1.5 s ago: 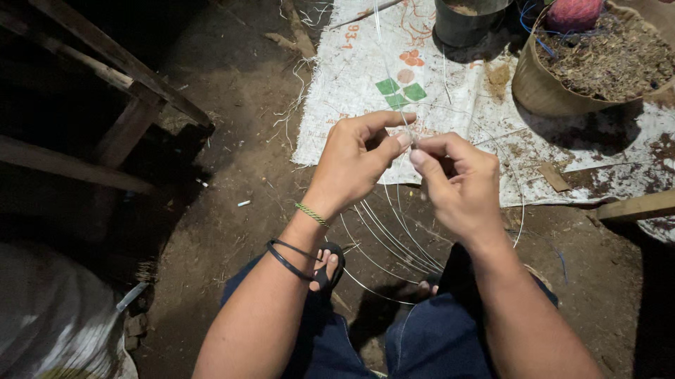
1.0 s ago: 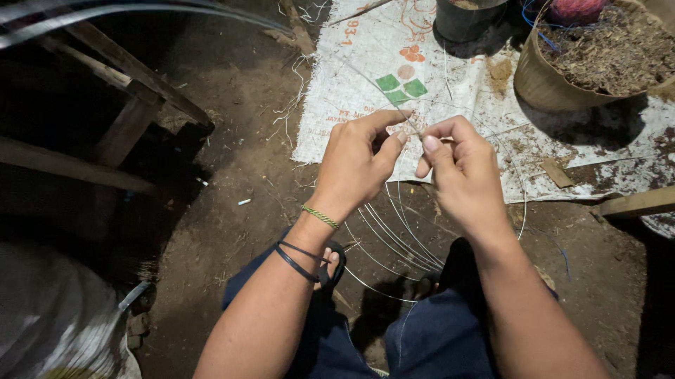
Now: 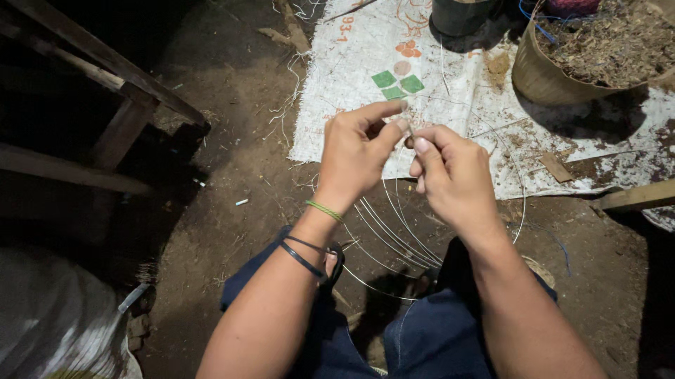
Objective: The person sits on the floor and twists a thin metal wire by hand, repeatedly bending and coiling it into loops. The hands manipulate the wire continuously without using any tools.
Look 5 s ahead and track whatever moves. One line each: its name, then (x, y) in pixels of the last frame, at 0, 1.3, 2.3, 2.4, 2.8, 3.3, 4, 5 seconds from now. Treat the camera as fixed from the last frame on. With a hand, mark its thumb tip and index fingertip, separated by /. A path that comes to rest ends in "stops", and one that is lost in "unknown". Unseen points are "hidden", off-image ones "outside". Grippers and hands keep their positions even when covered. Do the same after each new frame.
thin metal wire with brown wrapping: (409, 131) (400, 125) (407, 121) (413, 115) (401, 130) (411, 118) (416, 123) (412, 119)
left hand: (401, 125)/(402, 108) (385, 125)/(390, 99) (397, 118)/(397, 75) (398, 115)/(397, 71) (388, 125)/(393, 90) (392, 120)/(390, 76) (395, 123)/(397, 84) (400, 120)/(401, 83)
right hand: (418, 143)/(409, 144) (411, 142)/(410, 138) (416, 140)/(421, 131) (421, 135)/(423, 130) (412, 143)/(407, 145) (422, 137)/(419, 134) (428, 141)/(426, 132) (427, 135)/(427, 130)

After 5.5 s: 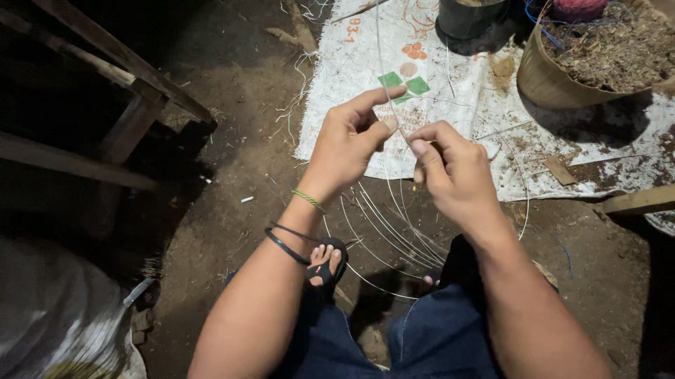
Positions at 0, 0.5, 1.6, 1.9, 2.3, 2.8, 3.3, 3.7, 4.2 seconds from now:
thin metal wire with brown wrapping: (404, 135) (407, 122) (404, 137) (408, 139) (409, 141) (417, 122) (414, 139) (413, 127) (411, 129)
left hand: (394, 125)/(403, 90) (393, 121)/(396, 77) (390, 132)/(398, 96) (389, 137)/(396, 95) (393, 135)/(399, 104) (402, 129)/(404, 99) (401, 137)/(409, 108) (402, 133)/(408, 102) (401, 132)/(409, 110)
right hand: (417, 144)/(413, 145) (422, 135)/(422, 133) (415, 148)/(409, 146) (425, 142)/(418, 142) (410, 160)/(417, 145) (430, 130)/(432, 128) (417, 150)/(424, 141) (427, 134)/(424, 136) (422, 136)/(425, 134)

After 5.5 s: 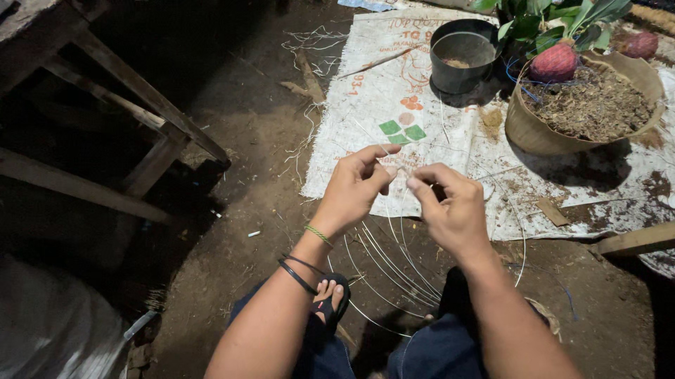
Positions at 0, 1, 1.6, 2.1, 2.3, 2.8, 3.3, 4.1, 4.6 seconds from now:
left hand: (395, 171)/(402, 150) (387, 170)/(394, 152) (387, 169)/(392, 144) (392, 169)/(396, 144) (381, 166)/(389, 142) (381, 170)/(396, 132) (388, 172)/(396, 137) (390, 167)/(396, 145) (392, 170)/(396, 151)
right hand: (412, 181)/(414, 175) (409, 183)/(406, 188) (409, 180)/(409, 184) (419, 172)/(418, 173) (411, 182)/(407, 185) (416, 172)/(412, 173) (414, 178)/(413, 175) (414, 176)/(409, 172) (414, 178)/(414, 176)

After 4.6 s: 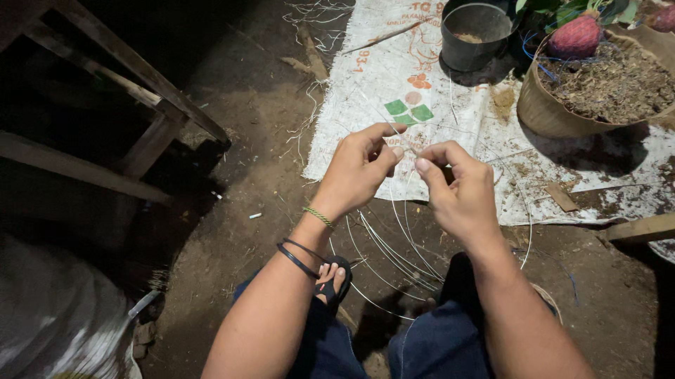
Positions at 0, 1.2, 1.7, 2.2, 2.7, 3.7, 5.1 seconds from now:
left hand: (399, 152)/(404, 131) (398, 153)/(403, 135) (394, 153)/(395, 135) (396, 149)/(401, 130) (403, 151)/(408, 135) (392, 149)/(393, 146) (398, 143)/(399, 147)
right hand: (422, 161)/(423, 159) (415, 163)/(419, 160) (400, 180)/(415, 161) (425, 153)/(423, 152) (421, 157)/(423, 154) (410, 163)/(407, 163) (420, 158)/(416, 156)

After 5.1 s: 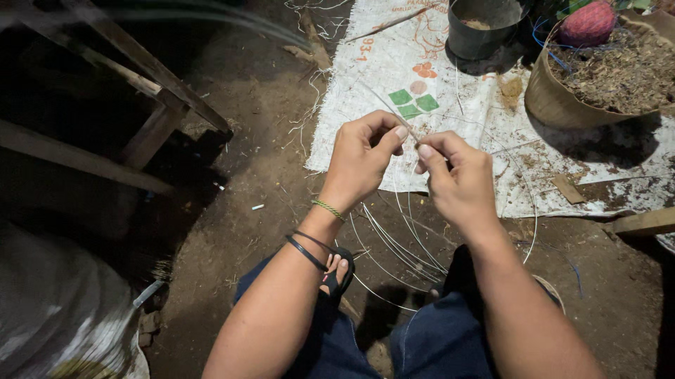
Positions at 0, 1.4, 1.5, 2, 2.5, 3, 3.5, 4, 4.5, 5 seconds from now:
left hand: (402, 132)/(404, 137) (402, 143)/(413, 136) (401, 144)/(413, 131) (400, 138)/(410, 138) (385, 152)/(400, 150) (389, 141)/(403, 137) (394, 138)/(403, 133) (397, 133)/(398, 136) (404, 126)/(399, 133) (401, 133)/(396, 140)
right hand: (425, 148)/(420, 146) (419, 155)/(422, 153) (422, 150)/(425, 145) (427, 145)/(430, 137) (419, 159)/(425, 153) (419, 148)/(421, 142) (413, 163)/(421, 150) (418, 155)/(416, 151) (425, 144)/(423, 138) (421, 157)/(422, 150)

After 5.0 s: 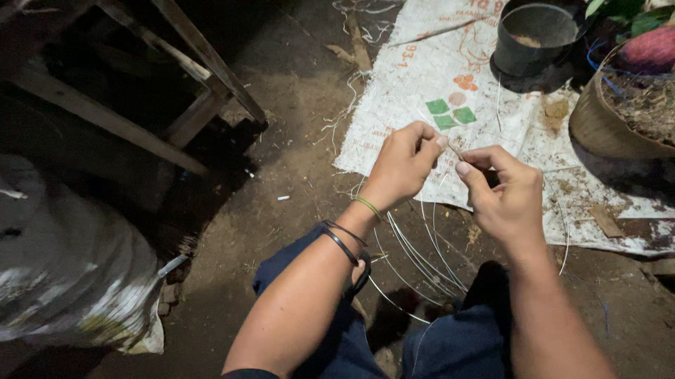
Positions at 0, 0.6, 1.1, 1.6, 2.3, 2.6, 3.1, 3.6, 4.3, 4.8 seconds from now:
thin metal wire with brown wrapping: (455, 151) (459, 145) (460, 142) (443, 151) (440, 143) (455, 139) (447, 152) (460, 135) (459, 132) (447, 141)
left hand: (446, 140)/(439, 147) (451, 135)/(440, 140) (449, 135)/(439, 140) (432, 137)/(427, 145) (429, 127)/(423, 133) (441, 125)/(434, 134) (438, 134)/(431, 144) (450, 121)/(442, 128) (440, 120)/(441, 130) (433, 118)/(429, 132)
right hand: (463, 166)/(464, 159) (470, 160)/(468, 152) (470, 154)/(468, 151) (451, 173)/(453, 159) (446, 159)/(441, 154) (466, 155)/(468, 145) (452, 177)/(452, 166) (475, 151)/(475, 145) (478, 153)/(477, 149) (460, 169)/(457, 160)

